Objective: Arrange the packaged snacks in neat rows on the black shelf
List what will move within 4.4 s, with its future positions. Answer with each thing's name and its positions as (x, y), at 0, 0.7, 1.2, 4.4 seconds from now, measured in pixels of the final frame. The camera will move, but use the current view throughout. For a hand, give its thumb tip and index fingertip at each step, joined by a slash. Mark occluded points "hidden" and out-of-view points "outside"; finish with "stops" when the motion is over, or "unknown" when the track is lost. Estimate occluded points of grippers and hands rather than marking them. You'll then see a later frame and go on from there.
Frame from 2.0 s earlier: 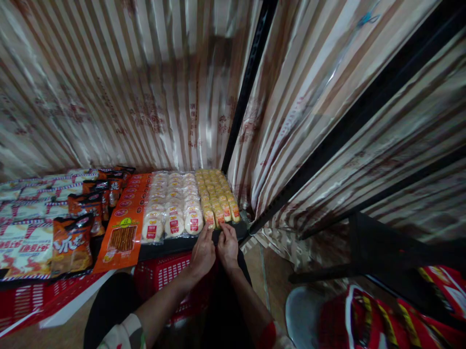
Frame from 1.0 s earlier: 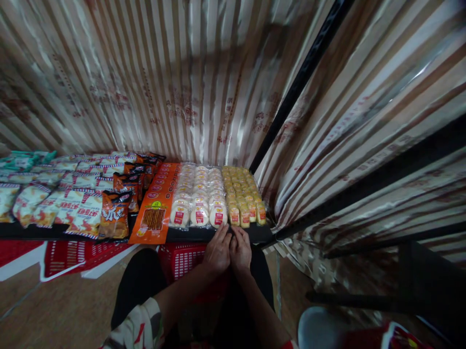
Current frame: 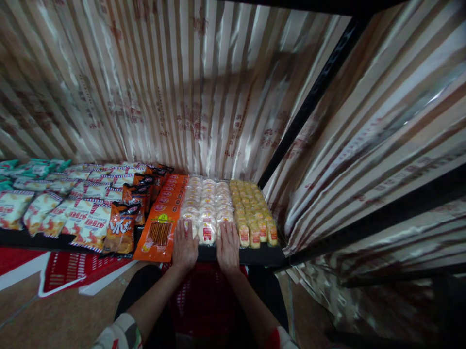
left hand: (193, 236)/(189, 222) (198, 223)/(192, 210) (199, 222)/(193, 209) (186, 180)/(187, 180)
right hand: (220, 237)/(221, 223) (212, 227)/(216, 214) (211, 227)/(218, 213) (210, 203)/(214, 193)

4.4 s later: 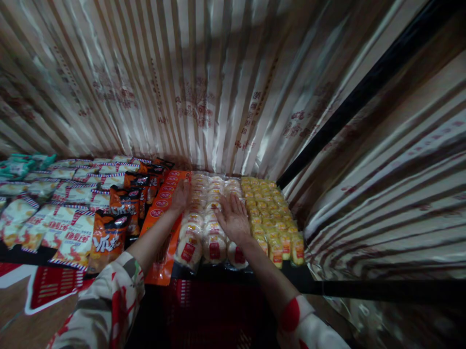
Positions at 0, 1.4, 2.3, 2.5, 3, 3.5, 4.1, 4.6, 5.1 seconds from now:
left hand: (187, 181)/(189, 181) (191, 288)/(194, 266) (189, 286)/(193, 266) (189, 286)/(193, 266) (188, 287)/(194, 268) (190, 288)/(195, 268) (191, 290)/(195, 270) (193, 293)/(199, 272) (195, 299)/(201, 280)
right hand: (218, 211)/(223, 197) (233, 279)/(232, 258) (210, 282)/(205, 258) (210, 283)/(203, 265) (209, 283)/(203, 262) (228, 281)/(225, 259) (232, 280)/(228, 258) (233, 283)/(230, 260) (233, 290)/(231, 266)

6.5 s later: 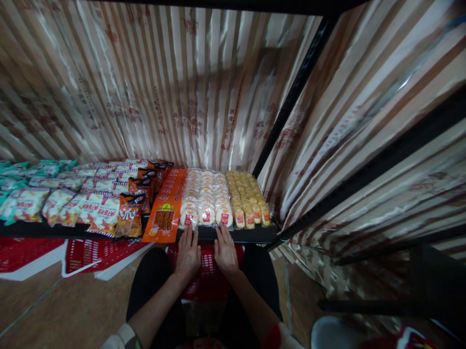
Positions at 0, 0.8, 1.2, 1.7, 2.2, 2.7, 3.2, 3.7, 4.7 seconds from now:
left hand: (195, 246)/(197, 232) (194, 242)/(194, 228) (192, 240)/(193, 228) (192, 239)/(193, 226) (195, 242)/(197, 228) (197, 246)/(199, 234) (218, 247)/(224, 236) (243, 243)/(250, 234) (245, 240)/(253, 229)
right hand: (218, 241)/(215, 228) (206, 236)/(203, 223) (210, 235)/(207, 222) (219, 234)/(218, 221) (221, 238)/(219, 225) (223, 241)/(221, 228) (238, 239)/(239, 226) (255, 240)/(252, 230) (262, 227)/(267, 216)

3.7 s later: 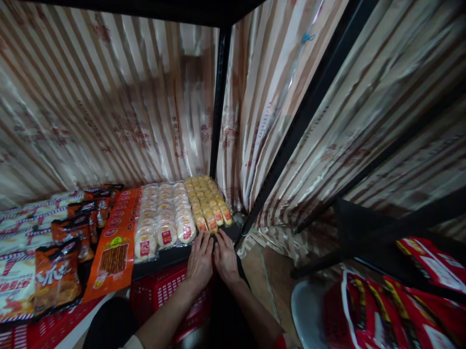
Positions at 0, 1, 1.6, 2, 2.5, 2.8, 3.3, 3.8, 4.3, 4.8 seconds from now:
left hand: (206, 252)/(213, 240) (209, 248)/(215, 233) (208, 248)/(215, 232) (206, 249)/(213, 232) (208, 249)/(214, 234) (208, 248)/(214, 233) (210, 252)/(213, 238) (209, 254)/(211, 241) (205, 259)/(204, 243) (157, 262)/(157, 244)
right hand: (218, 245)/(214, 234) (224, 228)/(226, 215) (224, 226)/(225, 214) (222, 224)/(223, 211) (217, 219)/(216, 208) (217, 217)/(217, 206) (215, 224)/(215, 211) (215, 230)/(217, 215) (204, 241)/(204, 225) (180, 246)/(178, 230)

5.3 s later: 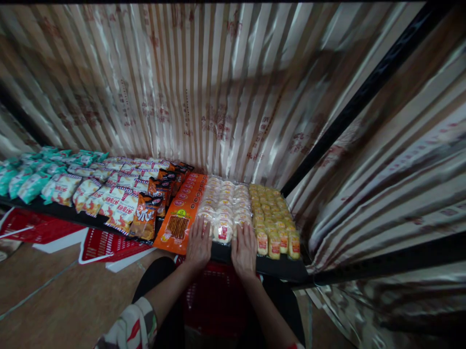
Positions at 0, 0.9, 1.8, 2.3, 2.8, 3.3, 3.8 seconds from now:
left hand: (209, 238)/(210, 222) (214, 237)/(215, 220) (236, 252)/(243, 238) (255, 260)/(265, 248) (260, 265)/(269, 251) (262, 268)/(272, 255) (254, 279)/(265, 265)
right hand: (236, 239)/(238, 225) (234, 237)/(238, 223) (281, 256)/(283, 244) (275, 252)/(282, 242) (279, 252)/(282, 243) (284, 257)/(287, 246) (279, 265)/(274, 256)

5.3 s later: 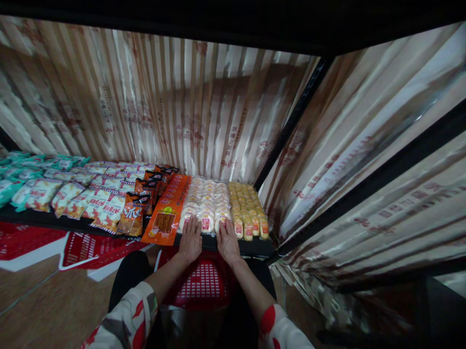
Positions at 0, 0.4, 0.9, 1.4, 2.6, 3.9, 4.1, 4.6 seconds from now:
left hand: (198, 237)/(201, 222) (198, 238)/(201, 222) (195, 234)/(198, 218) (196, 229)/(197, 215) (195, 236)/(196, 219) (158, 236)/(166, 223) (145, 244)/(154, 229) (103, 263)/(118, 248)
right hand: (220, 233)/(219, 222) (220, 233)/(219, 222) (220, 233)/(221, 222) (214, 225)/(216, 214) (203, 229)/(204, 217) (169, 235)/(175, 221) (159, 238)/(167, 225) (119, 258)/(130, 242)

